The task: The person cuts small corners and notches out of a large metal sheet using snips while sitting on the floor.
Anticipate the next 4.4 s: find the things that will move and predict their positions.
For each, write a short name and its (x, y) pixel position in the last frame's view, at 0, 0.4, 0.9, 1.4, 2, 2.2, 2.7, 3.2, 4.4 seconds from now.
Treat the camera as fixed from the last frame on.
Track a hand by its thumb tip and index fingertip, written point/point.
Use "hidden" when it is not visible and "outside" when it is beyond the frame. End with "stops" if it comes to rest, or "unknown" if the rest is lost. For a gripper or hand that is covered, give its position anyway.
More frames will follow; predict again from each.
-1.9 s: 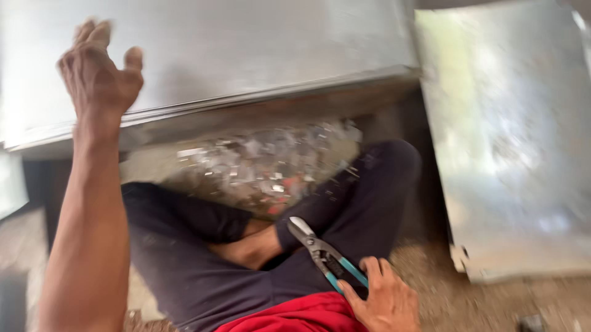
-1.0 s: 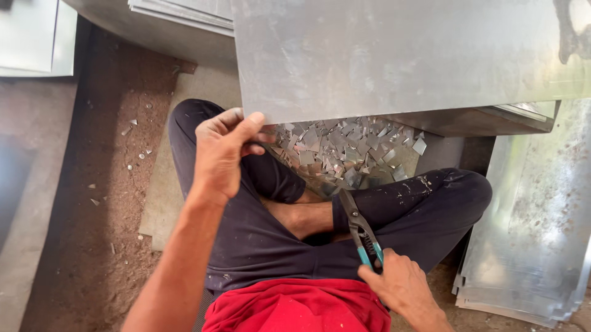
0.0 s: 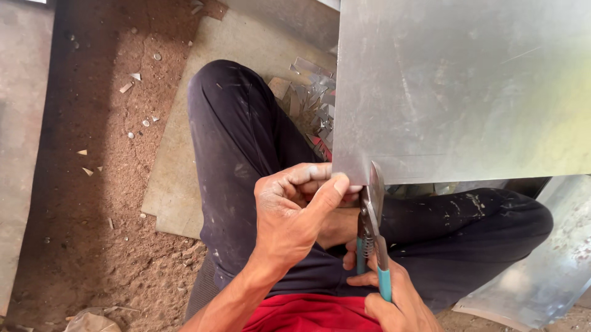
tin snips with teal handles: (372, 231) (374, 234) (378, 256) (452, 274) (444, 260) (459, 269) (444, 264) (393, 230) (462, 283)
large galvanized metal sheet: (462, 90) (460, 99) (442, 105) (445, 141) (464, 146) (416, 131) (401, 112) (513, 123) (453, 127)
left hand: (340, 181)/(347, 172) (344, 178)/(347, 173) (348, 157)/(337, 192) (492, 237)/(485, 231) (499, 238)/(487, 227) (505, 233)/(487, 230) (279, 141)/(280, 133) (385, 179)/(384, 174) (503, 229)/(495, 229)
right hand: (375, 305)/(352, 245) (373, 290)/(361, 270) (403, 310)/(380, 286) (433, 325)/(420, 278) (430, 302)/(427, 288) (454, 305)/(457, 300) (417, 301)/(408, 291) (389, 297)/(367, 248) (437, 327)/(422, 280)

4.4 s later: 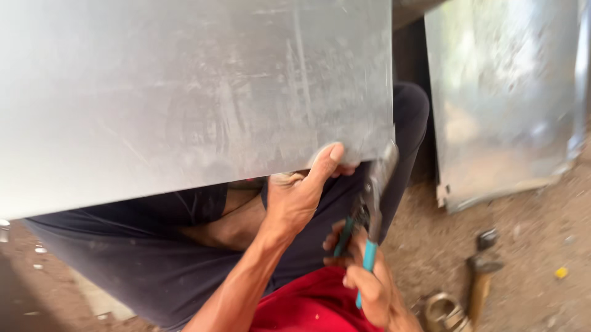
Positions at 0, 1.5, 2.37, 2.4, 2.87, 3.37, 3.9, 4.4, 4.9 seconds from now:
tin snips with teal handles: (369, 212) (359, 195) (225, 210) (225, 209) (238, 214) (360, 223) (359, 202) (384, 206) (330, 213)
large galvanized metal sheet: (196, 92) (130, 65) (111, 77) (112, 78) (111, 77) (175, 106) (207, 99) (140, 96) (238, 62)
left hand: (335, 148)/(341, 149) (83, 161)/(102, 162) (125, 194)/(133, 184) (125, 193)/(132, 184) (57, 138)/(99, 179) (320, 158)/(325, 159) (338, 156)/(342, 152) (351, 141)/(329, 122) (132, 187)/(128, 180)
right hand: (351, 273)/(333, 230) (357, 243)/(347, 237) (254, 264)/(246, 231) (254, 262)/(246, 234) (270, 258)/(270, 251) (346, 281)/(330, 240) (347, 259)/(336, 246) (378, 242)/(373, 234) (341, 261)/(330, 251)

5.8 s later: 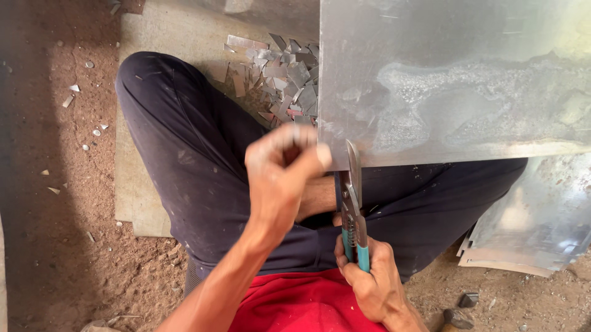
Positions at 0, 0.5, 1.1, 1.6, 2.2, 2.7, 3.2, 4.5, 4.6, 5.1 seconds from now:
tin snips with teal handles: (353, 207) (416, 254) (439, 241) (411, 231) (409, 265) (409, 265) (409, 265) (343, 203) (335, 197) (335, 192)
large galvanized metal sheet: (454, 81) (402, 89) (421, 104) (403, 75) outside (568, 185) (562, 188) stops
large galvanized metal sheet: outside outside outside outside outside outside outside (432, 9) (422, 12) (410, 28)
left hand: (325, 140)/(323, 147) (391, 168)/(377, 199) (464, 201)/(461, 196) (451, 186)/(442, 179) (296, 138)/(299, 148) (527, 197)/(512, 205) (403, 59)/(407, 23) (281, 141)/(288, 134) (281, 140)/(286, 133) (276, 137)/(279, 133)
right hand: (348, 265)/(341, 259) (403, 307)/(384, 269) (418, 291)/(405, 254) (413, 271)/(419, 260) (460, 194)/(447, 186) (483, 275)/(481, 271) (492, 266)/(485, 267) (357, 275)/(330, 231) (347, 271)/(322, 223) (350, 259)/(335, 230)

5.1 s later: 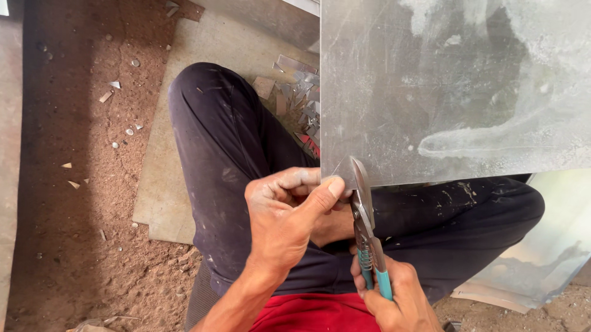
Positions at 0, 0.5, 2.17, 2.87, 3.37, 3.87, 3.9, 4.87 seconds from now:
tin snips with teal handles: (367, 229) (405, 271) (439, 254) (397, 235) (399, 228) (434, 280) (441, 279) (466, 270)
large galvanized metal sheet: (456, 90) (486, 127) (391, 112) (546, 123) (525, 124) (495, 134) (484, 130) (508, 149)
left hand: (337, 182)/(338, 177) (380, 165)/(368, 201) (339, 186)/(355, 167) (379, 184)/(383, 178) (385, 186)/(384, 180) (422, 185)/(405, 217) (436, 195)/(417, 225) (501, 243)/(495, 235)
right hand: (374, 294)/(359, 263) (419, 327)/(396, 296) (424, 287)/(419, 282) (392, 306)/(361, 257) (394, 292)/(381, 281) (427, 330)/(405, 292) (426, 328)/(411, 288) (425, 304)/(415, 291)

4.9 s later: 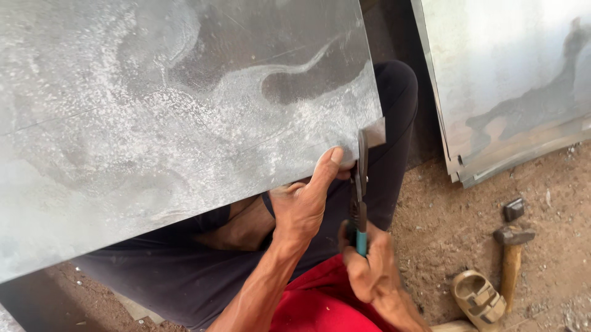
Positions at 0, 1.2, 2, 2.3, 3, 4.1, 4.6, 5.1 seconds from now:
tin snips with teal handles: (360, 194) (311, 197) (259, 217) (274, 212) (333, 189) (333, 184) (270, 221) (227, 217)
large galvanized metal sheet: (185, 106) (179, 50) (135, 93) (137, 99) (147, 142) (78, 153) (164, 74) (134, 89)
left hand: (335, 157)/(333, 151) (176, 166)/(185, 169) (148, 218)/(154, 206) (94, 146)/(126, 184) (287, 149)/(292, 142) (181, 188)/(185, 182) (144, 207)/(148, 195) (138, 206)/(148, 197)
right hand: (355, 246)/(349, 237) (331, 252)/(328, 248) (290, 277)/(283, 257) (302, 264)/(309, 259) (339, 253)/(324, 215) (354, 220)/(354, 215) (303, 280)/(287, 259) (259, 274)/(248, 247)

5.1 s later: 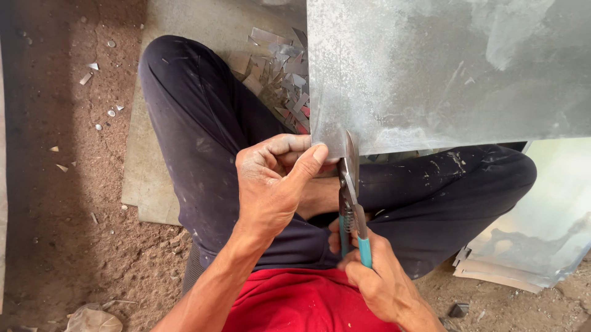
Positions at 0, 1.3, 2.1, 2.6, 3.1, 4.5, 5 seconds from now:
tin snips with teal handles: (352, 201) (427, 244) (387, 260) (385, 260) (385, 260) (381, 203) (338, 193)
large galvanized metal sheet: (449, 74) (390, 94) (330, 31) (388, 16) (522, 194) (540, 207) (540, 207)
large galvanized metal sheet: (575, 68) (575, 68) (575, 68) (575, 68) (575, 68) (475, 11) (426, 25)
left hand: (322, 150)/(324, 145) (459, 207)/(455, 200) (478, 214)/(455, 192) (314, 151)/(326, 139) (497, 195)/(493, 189) (292, 147)/(299, 143) (287, 140)/(294, 135)
right hand: (353, 266)/(335, 233) (406, 294)/(395, 252) (381, 278)/(392, 261) (465, 207)/(452, 213) (451, 271)/(449, 271) (375, 261)/(362, 243) (341, 261)/(319, 212)

